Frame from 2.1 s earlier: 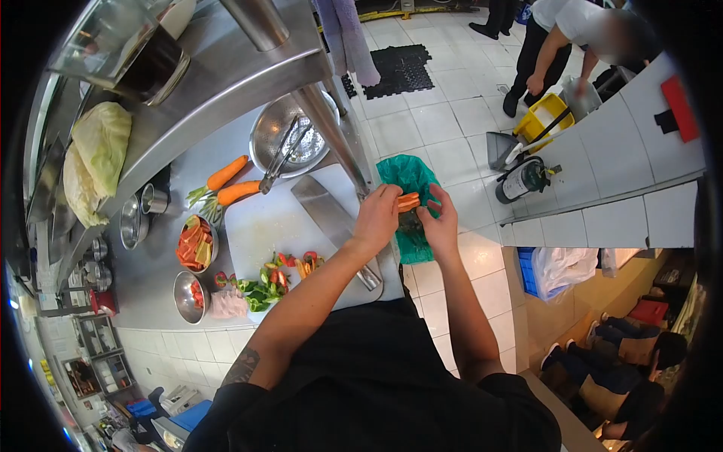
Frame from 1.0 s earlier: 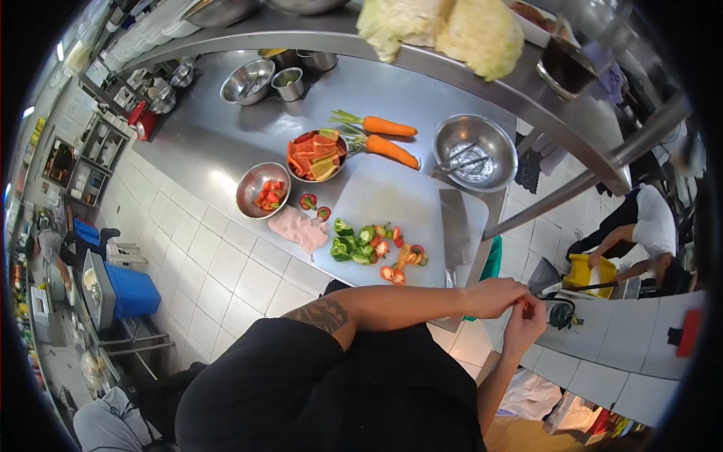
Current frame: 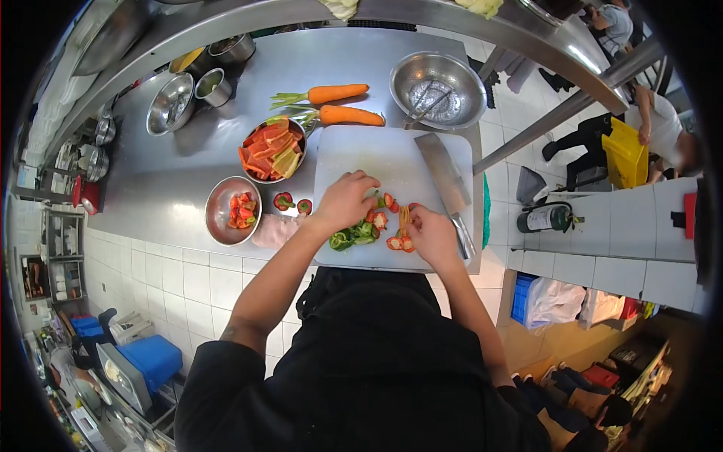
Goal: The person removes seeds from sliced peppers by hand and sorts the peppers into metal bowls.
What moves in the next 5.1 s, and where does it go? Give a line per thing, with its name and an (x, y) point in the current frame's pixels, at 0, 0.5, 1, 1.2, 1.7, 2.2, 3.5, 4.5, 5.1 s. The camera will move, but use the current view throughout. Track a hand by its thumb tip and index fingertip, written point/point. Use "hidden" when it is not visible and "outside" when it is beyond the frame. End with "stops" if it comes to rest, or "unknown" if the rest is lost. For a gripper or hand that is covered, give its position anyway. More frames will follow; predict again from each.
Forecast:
orange pepper strips: (404, 220) (432, 212) hidden hidden hidden hidden hidden hidden hidden
red pepper core piece: hidden (376, 193) (452, 202) (473, 204) (498, 210) hidden hidden hidden hidden
small red pepper piece: hidden hidden hidden hidden hidden (413, 191) (400, 190) (511, 224) hidden
small green pepper piece: hidden hidden hidden hidden hidden hidden hidden (397, 204) (358, 197)
left hand: (373, 200)/(376, 188) (377, 188)/(381, 186) (452, 208)/(457, 195) (471, 210)/(475, 199) (435, 197)/(438, 186) (411, 197)/(415, 191) (395, 194)/(404, 184) (503, 225)/(510, 215) (395, 202)/(398, 196)
right hand: (411, 226)/(414, 217) (436, 224)/(444, 216) (505, 217)/(506, 208) (506, 221)/(502, 216) (497, 209)/(501, 203) (433, 224)/(432, 216) (511, 203)/(502, 200) (521, 225)/(516, 222) (452, 210)/(451, 203)

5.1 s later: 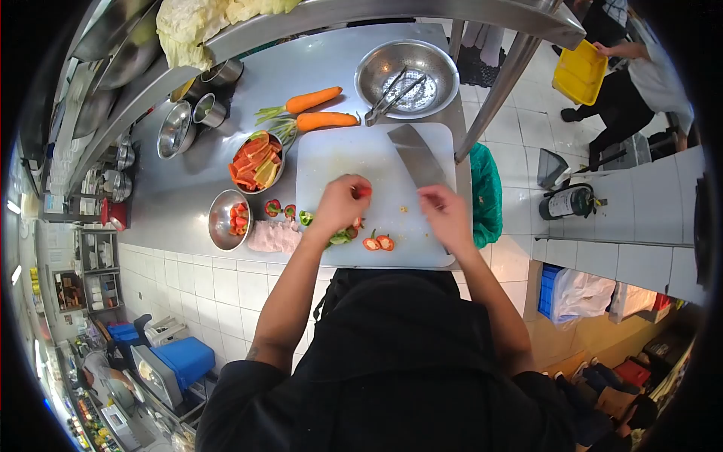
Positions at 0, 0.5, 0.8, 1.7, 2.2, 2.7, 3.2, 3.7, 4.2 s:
red pepper top: (385, 242) (382, 240) (386, 234) (467, 202) (501, 198) (493, 192) (475, 172) (354, 198) (267, 221)
red pepper top with stem: (372, 243) (372, 243) (372, 243) (372, 243) (372, 243) (372, 243) (372, 243) (372, 243) (406, 219)
small green pepper piece: (317, 200) (280, 199) (261, 198) (217, 230) hidden hidden hidden hidden hidden
left hand: (363, 200)/(367, 194) (363, 202)/(358, 193) (257, 194)/(264, 186) (462, 211)/(467, 195) (502, 202)/(497, 200) (494, 193)/(488, 193) (478, 176)/(477, 170) (282, 219)/(281, 209) (398, 216)/(405, 213)
right hand: (420, 203)/(419, 195) (384, 244)/(380, 233) (390, 233)/(388, 224) (480, 206)/(481, 200) (505, 223)/(522, 190) (509, 217)/(523, 185) (510, 225)/(514, 213) (401, 231)/(398, 220) (395, 224)/(398, 209)

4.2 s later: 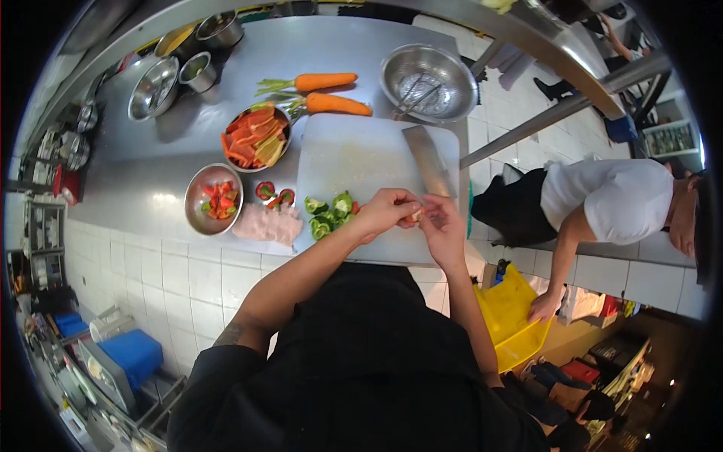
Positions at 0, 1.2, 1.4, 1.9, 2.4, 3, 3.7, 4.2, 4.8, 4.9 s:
red pepper piece with white pith: hidden (368, 213) (399, 209) (499, 202) (508, 190) (489, 190) (454, 186) hidden hidden hidden
green pepper top: hidden hidden hidden hidden hidden hidden (343, 202) (343, 202) (387, 182) (312, 172)
left hand: (419, 211)/(422, 208) (300, 190)/(298, 176) (393, 198)/(396, 189) (499, 204)/(495, 202) (508, 192)/(503, 190) (488, 190)/(484, 188) (462, 189)/(457, 186) (307, 185)/(306, 173) (385, 190)/(386, 176) (318, 175)/(316, 165)
right hand: (416, 218)/(420, 204) (368, 214)/(366, 205) (403, 209)/(406, 192) (510, 229)/(536, 208) (510, 207)/(529, 180) (508, 205)/(510, 192) (506, 226)/(534, 192) (349, 204)/(350, 190) (446, 207)/(448, 201) (462, 217)/(465, 211)

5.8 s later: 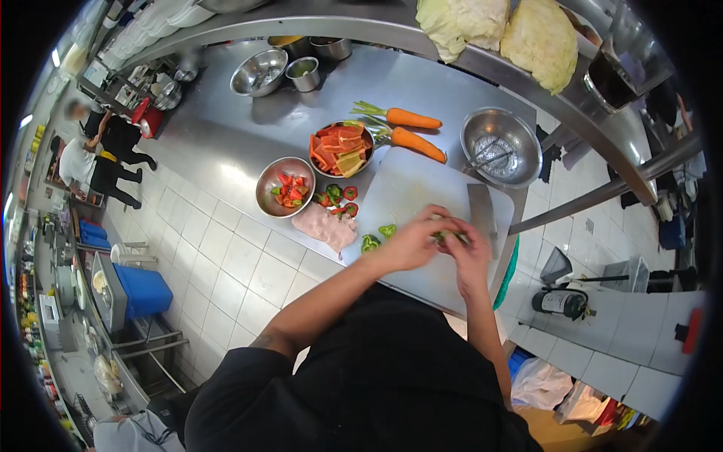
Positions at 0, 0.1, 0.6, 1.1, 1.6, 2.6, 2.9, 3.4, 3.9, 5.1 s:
green pepper slice: (450, 237) (477, 240) hidden hidden hidden hidden (542, 270) (537, 265) (447, 200) (331, 164)
left hand: (435, 244)/(453, 231) (464, 245)/(479, 233) (525, 266)/(524, 262) (534, 248)/(539, 235) (532, 274)/(537, 259) (528, 275)/(537, 261) (547, 275)/(552, 270) (533, 268)/(543, 253) (435, 208)/(441, 198) (403, 219)/(405, 209)
right hand: (447, 238)/(452, 219) (473, 246)/(481, 230) (522, 266)/(528, 259) (530, 264)/(534, 259) (532, 272)/(532, 269) (523, 272)/(529, 264) (541, 275)/(541, 272) (550, 284)/(557, 277) (528, 303)/(549, 282) (407, 236)/(404, 223)

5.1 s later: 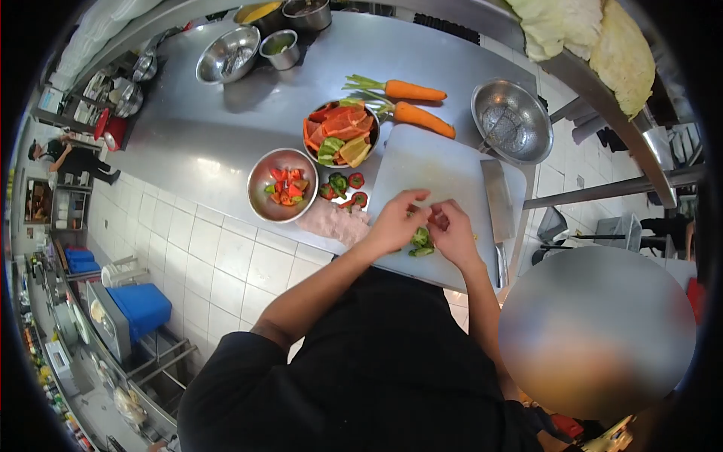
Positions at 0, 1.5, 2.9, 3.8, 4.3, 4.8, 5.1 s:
left hand: (427, 211)/(426, 198) (306, 196)/(300, 183) (305, 201)/(299, 192) (551, 257)/(549, 243) unknown
right hand: (429, 227)/(425, 212) (423, 237)/(425, 232) (482, 250)/(483, 244) (548, 254)/(553, 253) unknown

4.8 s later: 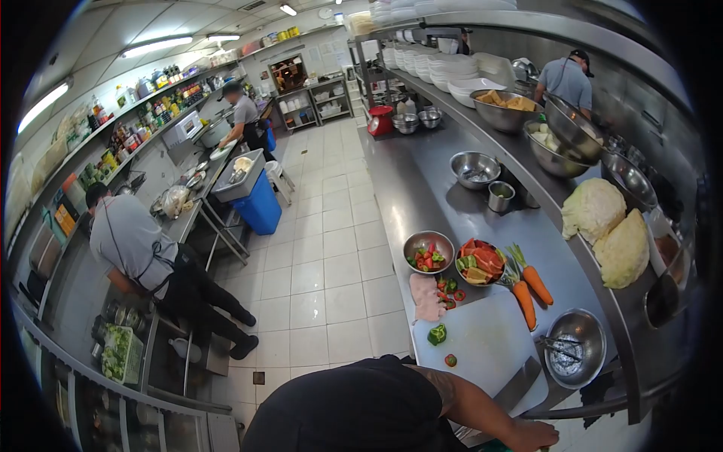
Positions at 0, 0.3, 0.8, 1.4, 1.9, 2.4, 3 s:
light green pepper top: hidden hidden (537, 439) (436, 254) hidden hidden hidden
dark green pepper end: (437, 334) (437, 334) (437, 334) (437, 334) hidden hidden (520, 390)

